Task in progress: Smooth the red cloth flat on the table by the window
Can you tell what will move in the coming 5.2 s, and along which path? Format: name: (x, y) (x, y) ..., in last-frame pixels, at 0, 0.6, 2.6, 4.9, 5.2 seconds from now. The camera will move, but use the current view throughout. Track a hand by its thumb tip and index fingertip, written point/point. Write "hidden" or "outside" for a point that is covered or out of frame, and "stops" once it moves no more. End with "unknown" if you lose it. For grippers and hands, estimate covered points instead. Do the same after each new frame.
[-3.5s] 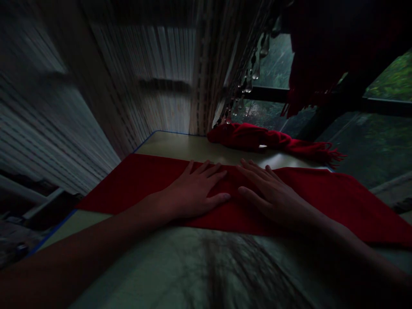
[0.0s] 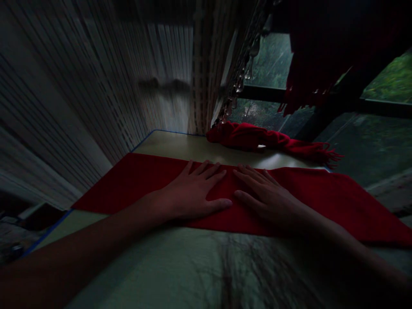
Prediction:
right hand: (235, 193)/(231, 172) (238, 192)/(233, 170) (272, 183)/(268, 167) (282, 189)/(276, 171) (282, 188)/(275, 171)

